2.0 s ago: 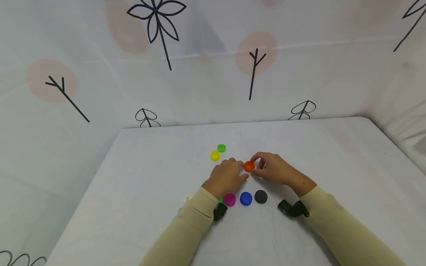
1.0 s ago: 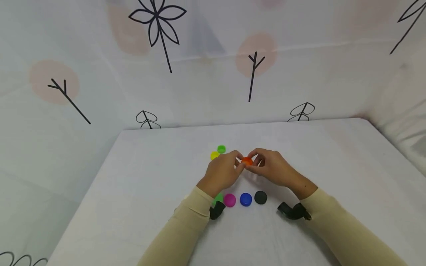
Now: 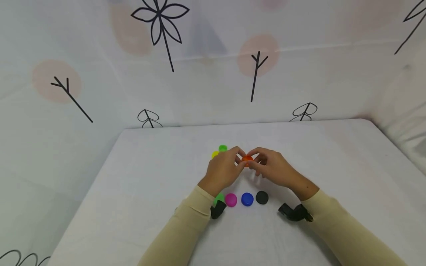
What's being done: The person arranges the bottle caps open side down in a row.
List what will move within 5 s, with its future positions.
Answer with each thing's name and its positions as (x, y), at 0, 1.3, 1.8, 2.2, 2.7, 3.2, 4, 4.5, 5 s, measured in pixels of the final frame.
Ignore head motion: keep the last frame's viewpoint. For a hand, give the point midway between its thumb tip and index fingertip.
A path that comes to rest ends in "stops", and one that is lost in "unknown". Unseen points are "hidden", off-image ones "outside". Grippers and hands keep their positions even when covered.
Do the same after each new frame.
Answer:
left hand: (251, 161) (255, 165) (256, 166) (258, 166) (257, 166) (257, 169) (256, 157) stops

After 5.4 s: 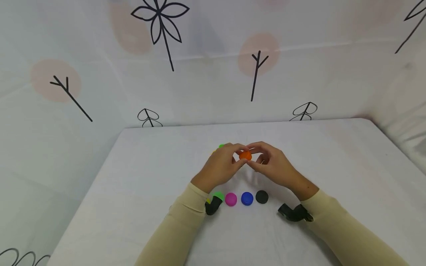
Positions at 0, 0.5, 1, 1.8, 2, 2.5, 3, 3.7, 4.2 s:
orange bottle cap: (246, 156) (250, 155) (266, 170) (273, 186) (274, 189) (274, 193) (274, 197) stops
left hand: (255, 157) (258, 157) (274, 171) (277, 187) (277, 192) (277, 197) (273, 188) (219, 157) (220, 158)
right hand: (252, 156) (256, 157) (273, 172) (279, 189) (280, 193) (281, 196) (282, 197) (245, 166) (227, 156)

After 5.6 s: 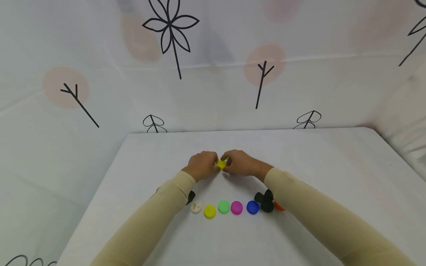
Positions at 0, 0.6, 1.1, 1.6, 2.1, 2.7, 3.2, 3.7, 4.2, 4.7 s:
yellow bottle cap: (222, 164) (234, 161) (248, 176) (250, 184) (251, 184) (250, 178) (249, 181) (244, 183) (209, 186) (186, 197)
left hand: (224, 166) (238, 166) (253, 178) (253, 187) (255, 187) (255, 183) (254, 184) (249, 186) (214, 190) (191, 201)
right hand: (228, 165) (240, 164) (255, 179) (255, 186) (258, 184) (260, 181) (259, 182) (251, 186) (217, 191) (193, 200)

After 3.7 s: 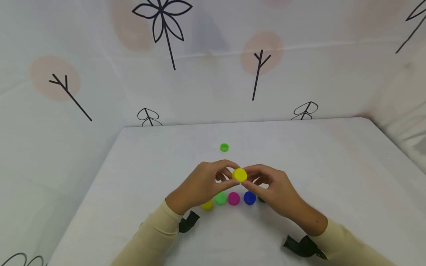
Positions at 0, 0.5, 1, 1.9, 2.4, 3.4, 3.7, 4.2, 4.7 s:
yellow bottle cap: (240, 175) (205, 179) (182, 191) (179, 198) stops
left hand: (245, 178) (210, 183) (187, 195) (184, 202) (188, 188) (225, 152) (226, 155) (227, 156) (229, 152)
right hand: (247, 178) (212, 184) (189, 194) (188, 200) (201, 178) (231, 152) stops

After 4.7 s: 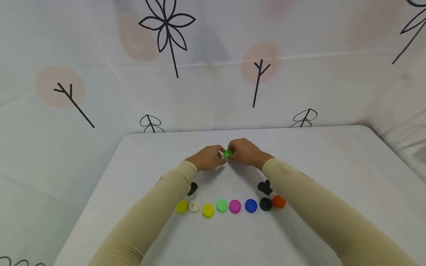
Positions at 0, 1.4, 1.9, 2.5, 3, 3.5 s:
bright green bottle cap: (228, 154) (241, 167) (251, 176) (280, 183) (294, 195) (294, 201)
left hand: (231, 158) (246, 169) (256, 175) (282, 184) (297, 194) (296, 201)
right hand: (234, 155) (249, 167) (257, 177) (286, 185) (300, 197) (299, 203)

